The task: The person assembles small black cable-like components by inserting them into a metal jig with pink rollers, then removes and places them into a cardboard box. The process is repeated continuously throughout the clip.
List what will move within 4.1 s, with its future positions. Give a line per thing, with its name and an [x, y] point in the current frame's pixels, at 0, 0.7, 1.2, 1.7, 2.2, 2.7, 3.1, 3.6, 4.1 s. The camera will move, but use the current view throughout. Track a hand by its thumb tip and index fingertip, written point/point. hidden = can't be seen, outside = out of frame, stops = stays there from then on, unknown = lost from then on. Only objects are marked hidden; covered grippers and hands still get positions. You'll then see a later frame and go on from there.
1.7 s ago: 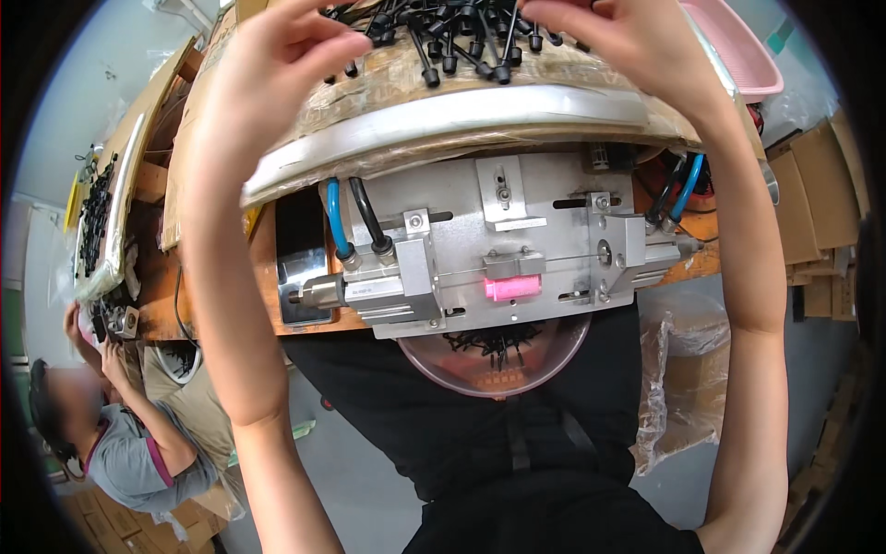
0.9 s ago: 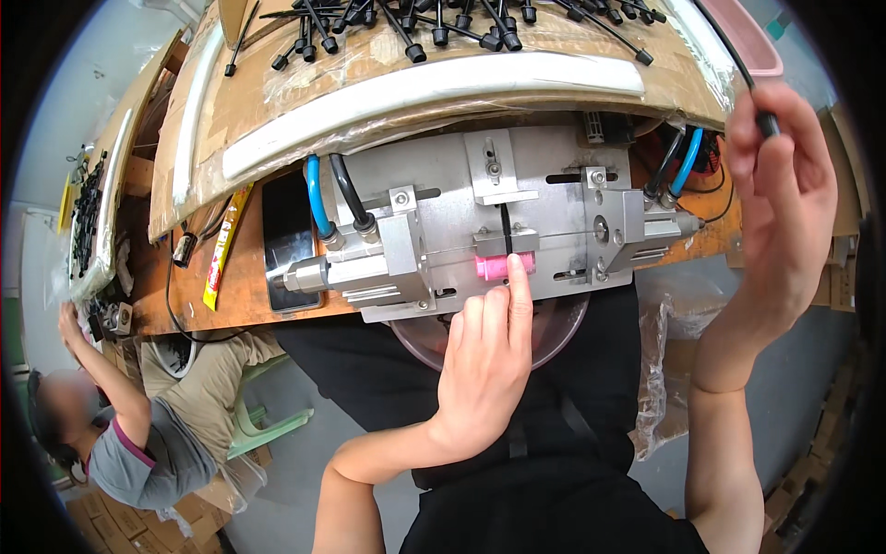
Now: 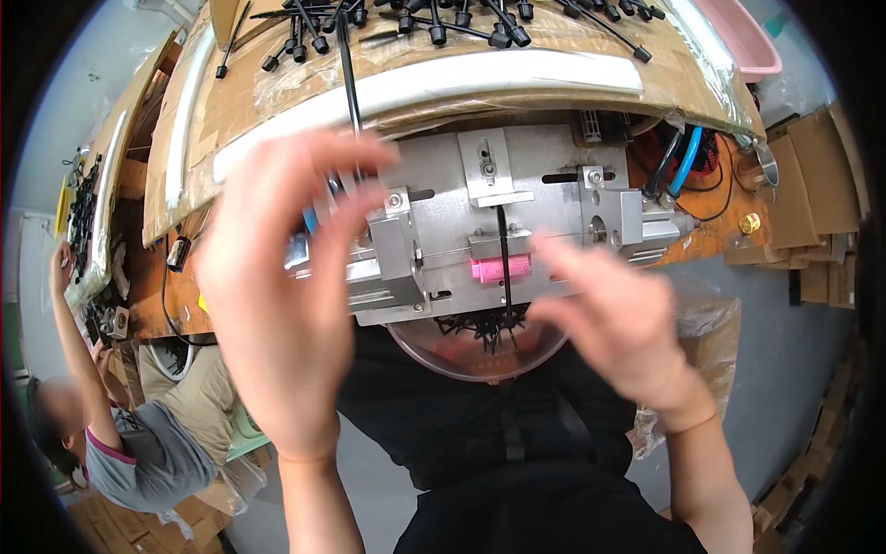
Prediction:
black mascara wand: [350, 90] [498, 238] [502, 259] [502, 259] hidden hidden hidden hidden hidden
black mascara wand: [606, 29] [606, 29] [635, 56] [714, 14] [754, 90] [520, 269] [497, 255] hidden hidden
black mascara wand: hidden hidden [326, 10] [232, 40] [502, 239] [500, 263] [481, 340] hidden hidden
left hand: [374, 198]/[380, 152] [481, 318]/[501, 243] [316, 24]/[314, 8] [207, 79]/[218, 43] [500, 325]/[506, 258] [479, 338]/[470, 261] [450, 331]/[448, 249] outside [362, 165]/[338, 83]
right hand: [551, 282]/[552, 213] [684, 32]/[669, 38] [667, 103]/[650, 51] [776, 40]/[738, 27] [801, 170]/[765, 115] [520, 335]/[522, 275] [507, 330]/[497, 267] outside unknown

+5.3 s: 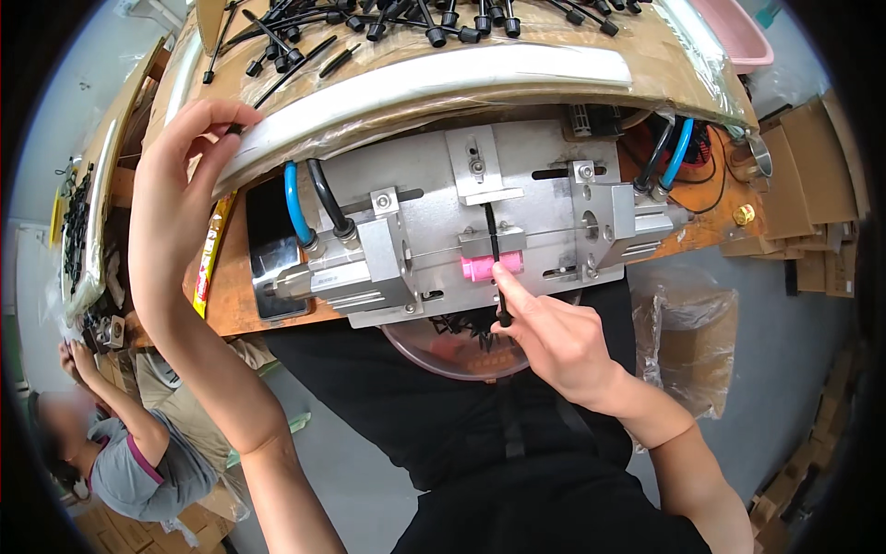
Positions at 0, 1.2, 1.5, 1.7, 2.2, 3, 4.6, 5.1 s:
black mascara wand: hidden [515, 261] [493, 256] [498, 264] hidden hidden hidden hidden
black mascara wand: hidden [273, 51] [258, 46] [317, 150] [496, 236] hidden hidden hidden
black mascara wand: hidden [623, 32] [623, 32] [623, 32] [575, 124] [496, 259] hidden hidden
black mascara wand: hidden hidden hidden hidden hidden hidden [570, 322] [497, 261]
left hand: [233, 139]/[247, 118] [288, 59]/[276, 40] [272, 87]/[270, 67] [363, 253]/[342, 178] [490, 326]/[499, 252] [332, 32]/[310, 23] [474, 302]/[485, 228] [284, 49]/[270, 44]
right hand: [506, 325]/[495, 267] [524, 325]/[516, 280] [500, 322]/[491, 268] [535, 307]/[517, 261] [701, 53]/[687, 33] [503, 320]/[498, 265] [619, 305]/[621, 243] [504, 322]/[491, 266]

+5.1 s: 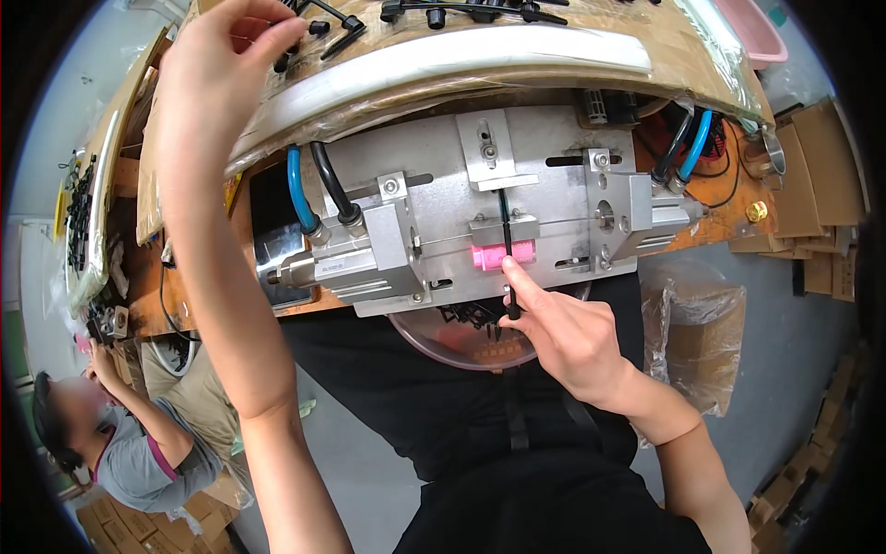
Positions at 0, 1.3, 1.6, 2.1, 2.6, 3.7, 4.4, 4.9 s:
black mascara wand: hidden [658, 306] [664, 291] [593, 355] [679, 388] hidden hidden hidden
left hand: [286, 29]/[271, 26] [496, 316]/[508, 245] [505, 317]/[512, 246] [624, 423]/[631, 326] [623, 404]/[629, 392] [618, 337]/[637, 304] [534, 371]/[524, 354] [345, 2]/outside
right hand: [514, 312]/[502, 255] [785, 343]/[771, 289] [784, 348]/[774, 292] [565, 447]/[587, 448] [719, 426]/[614, 429] [696, 120]/[706, 114] [712, 128]/[715, 113] outside

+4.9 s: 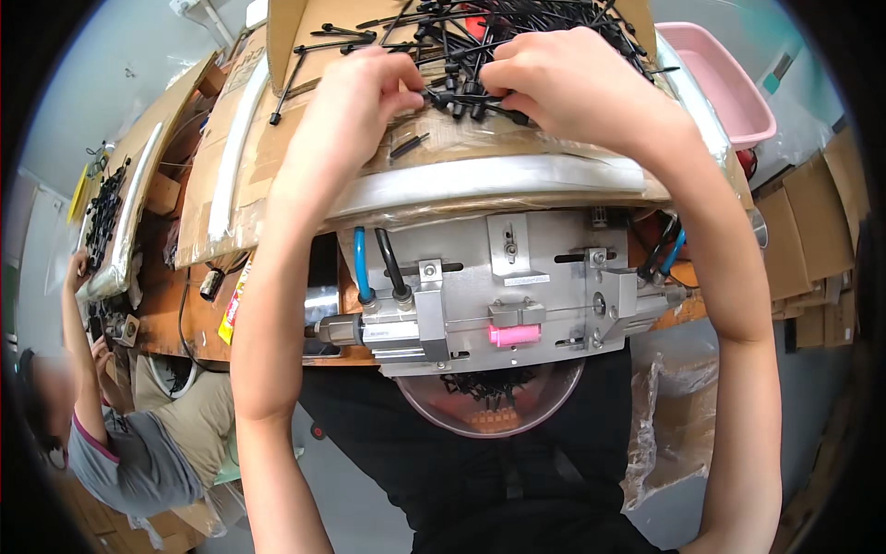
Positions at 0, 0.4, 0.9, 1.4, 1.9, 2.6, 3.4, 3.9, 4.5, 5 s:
black mascara wand: [432, 96] [432, 171] [434, 249] [517, 306] [521, 333] hidden hidden hidden hidden hidden
black mascara wand: [485, 100] [486, 121] [512, 201] [530, 273] [542, 331] [513, 318] [526, 331] hidden hidden hidden
black mascara wand: hidden hidden hidden hidden hidden hidden hidden [389, 136] [490, 299] [513, 311]
black mascara wand: hidden hidden hidden hidden hidden hidden hidden [483, 75] [685, 117] [692, 247]
left hand: [413, 100]/[408, 86] [432, 178]/[431, 156] [455, 338]/[465, 287] [507, 383]/[521, 326] [479, 169]/[483, 150] [498, 392]/[516, 346] [474, 229]/[493, 182] [384, 160]/[400, 139] [479, 377]/[495, 321] [498, 388]/[518, 328]
right hand: [515, 98]/[516, 88] [504, 127]/[507, 106] [527, 7]/[516, 15] unknown

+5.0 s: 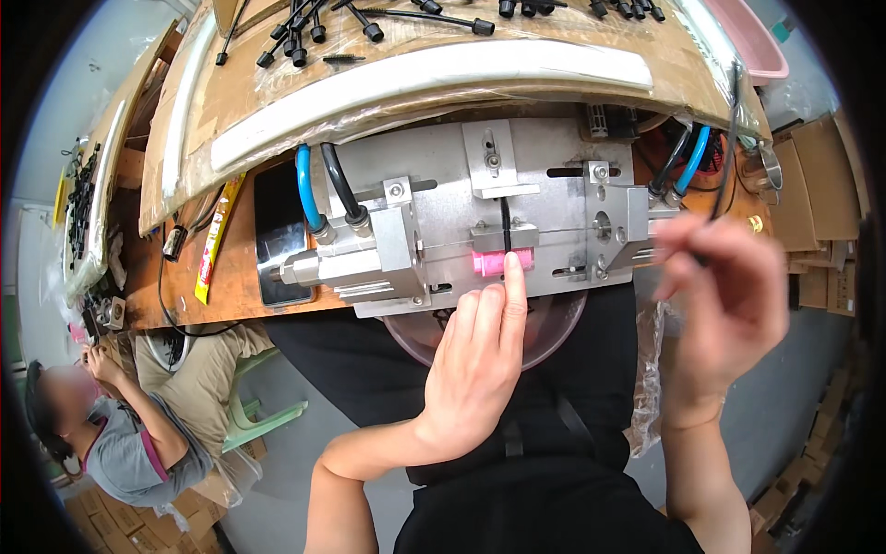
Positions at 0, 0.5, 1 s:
black mascara wand: [507, 234] [493, 320] hidden
black mascara wand: [728, 155] [513, 252] hidden
left hand: [494, 327]/[513, 254] [489, 414]/[501, 350] [500, 36]/[476, 11]
right hand: [670, 257]/[694, 209] [513, 320]/[515, 257] outside

